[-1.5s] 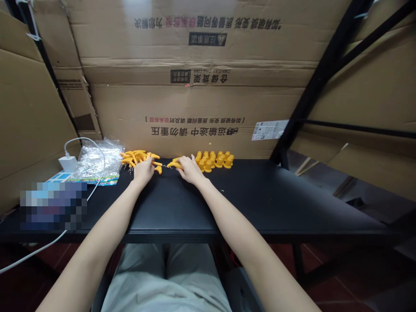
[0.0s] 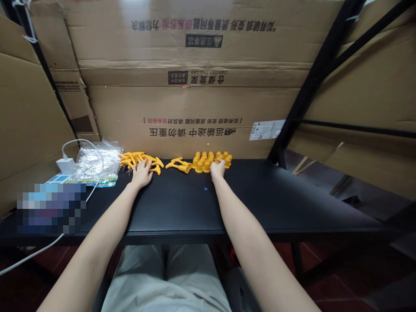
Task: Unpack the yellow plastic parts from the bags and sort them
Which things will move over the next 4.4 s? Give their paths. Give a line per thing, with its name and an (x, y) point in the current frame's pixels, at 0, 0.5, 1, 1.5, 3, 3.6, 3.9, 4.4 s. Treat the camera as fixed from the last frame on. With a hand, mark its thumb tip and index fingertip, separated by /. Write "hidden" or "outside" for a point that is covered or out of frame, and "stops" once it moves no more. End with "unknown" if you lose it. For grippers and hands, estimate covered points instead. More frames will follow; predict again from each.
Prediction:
yellow T-handle corkscrew: (172, 165) (172, 165) (172, 165) (174, 167) (164, 165) stops
yellow plastic cap: (185, 169) (185, 169) (182, 169) (183, 172) (175, 164) stops
left hand: (151, 172)/(151, 162) (153, 170)/(156, 163) (158, 172)/(160, 169) (158, 172)/(158, 167) (162, 169)/(162, 163) stops
right hand: (214, 164)/(216, 159) (215, 165)/(219, 156) (181, 171)/(179, 167) (182, 174)/(180, 170) (174, 166)/(173, 165) stops

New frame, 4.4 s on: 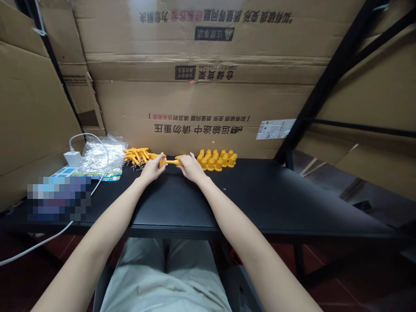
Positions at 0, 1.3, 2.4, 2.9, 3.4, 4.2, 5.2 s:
yellow T-handle corkscrew: (166, 162) (167, 164) (167, 161) (166, 162) (167, 161) (167, 165) (156, 160)
left hand: (165, 165)/(166, 158) (164, 167)/(167, 161) (165, 165)/(163, 152) (165, 165)/(163, 155) (165, 164)/(164, 152) (166, 168)/(166, 162) (153, 162)/(154, 159)

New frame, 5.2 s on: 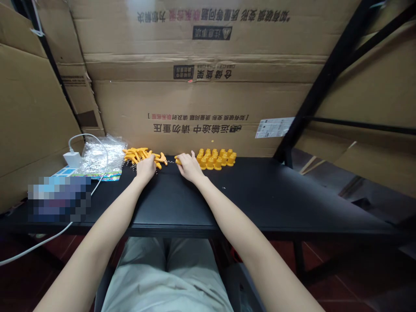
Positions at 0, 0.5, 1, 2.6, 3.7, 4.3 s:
yellow T-handle corkscrew: (156, 159) (145, 160) (145, 159) hidden hidden hidden
yellow plastic cap: (179, 161) (179, 162) (179, 162) (227, 163) stops
yellow T-handle corkscrew: (181, 156) (181, 156) (181, 156) (181, 156) (182, 160) (164, 156)
yellow plastic cap: hidden hidden hidden (192, 163) (191, 166) (176, 158)
left hand: (152, 161)/(154, 159) (157, 166)/(149, 152) (156, 165)/(153, 156) (157, 168)/(155, 157) (160, 170)/(163, 165) (162, 160)/(164, 150)
right hand: (179, 163)/(176, 161) (178, 164)/(176, 161) (179, 164)/(177, 162) (225, 163)/(230, 154) (188, 167)/(189, 161) (177, 160)/(170, 154)

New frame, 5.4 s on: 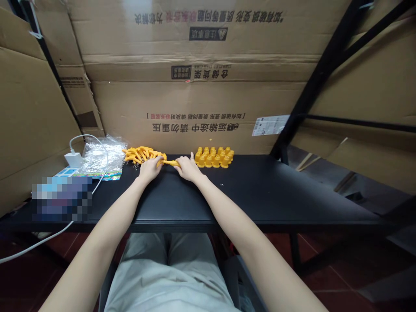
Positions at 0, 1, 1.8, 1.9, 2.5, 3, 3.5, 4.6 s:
yellow T-handle corkscrew: (165, 162) (165, 163) (165, 163) (160, 162) (143, 158) (136, 162) hidden hidden
yellow plastic cap: (177, 164) (177, 163) (179, 163) (181, 162) (203, 153) (229, 159) (233, 159) (234, 158)
left hand: (162, 164)/(163, 158) (163, 166)/(164, 161) (162, 166)/(163, 161) (158, 165)/(159, 160) (150, 158)/(150, 156) (155, 168)/(150, 154) (159, 169)/(150, 154) (156, 167)/(152, 155)
right hand: (175, 166)/(175, 164) (175, 165)/(173, 162) (179, 164)/(176, 162) (182, 163)/(178, 161) (202, 153)/(204, 152) (226, 160)/(225, 158) (219, 165)/(222, 161) (226, 161)/(230, 154)

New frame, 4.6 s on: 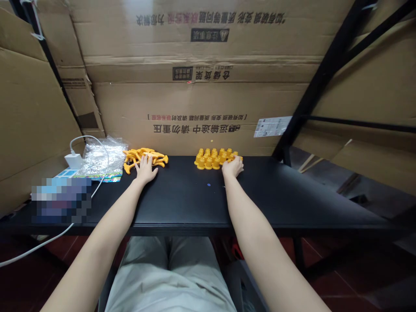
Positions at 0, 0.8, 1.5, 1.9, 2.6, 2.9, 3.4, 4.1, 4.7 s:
yellow T-handle corkscrew: hidden (144, 162) (149, 166) (154, 171) (162, 173) (165, 172) (166, 170) (166, 167) (167, 163)
yellow plastic cap: hidden (228, 163) (226, 156) (202, 155) (190, 165) (189, 166) (186, 168) (180, 166) (181, 164)
left hand: (157, 169)/(153, 157) (150, 165)/(152, 158) (154, 164)/(150, 159) (155, 166)/(151, 166) (166, 173)/(160, 168) (163, 174)/(162, 174) (166, 172)/(165, 171) (162, 169)/(164, 165) (163, 166)/(164, 161)
right hand: (228, 162)/(232, 156) (223, 164)/(228, 161) (222, 159)/(225, 154) (200, 158)/(199, 154) (189, 168)/(188, 166) (190, 170)/(188, 166) (187, 170)/(183, 166) (180, 169)/(174, 162) (183, 158)/(185, 168)

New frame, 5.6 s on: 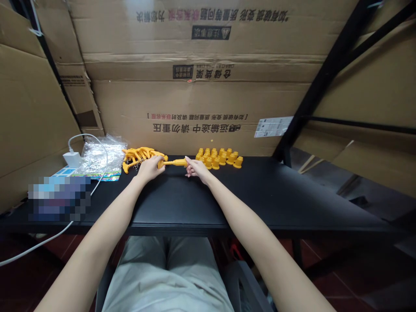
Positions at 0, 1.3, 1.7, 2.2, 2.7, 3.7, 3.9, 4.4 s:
yellow T-handle corkscrew: (166, 163) (166, 164) (166, 165) (170, 161) (191, 144) (189, 156) stops
yellow plastic cap: (181, 162) (181, 164) (180, 164) (184, 161) (199, 152) (195, 162) stops
left hand: (163, 166)/(164, 161) (166, 168)/(165, 162) (165, 168)/(164, 162) (166, 166)/(163, 150) (161, 165)/(161, 155) (161, 166)/(162, 164) (161, 166)/(162, 165) (154, 168)/(155, 159)
right hand: (184, 155)/(186, 166) (183, 157)/(186, 167) (183, 163)/(182, 161) (185, 159)/(190, 158) (192, 152)/(197, 147) (201, 151)/(202, 141) (229, 153)/(236, 144) (225, 164)/(229, 162)

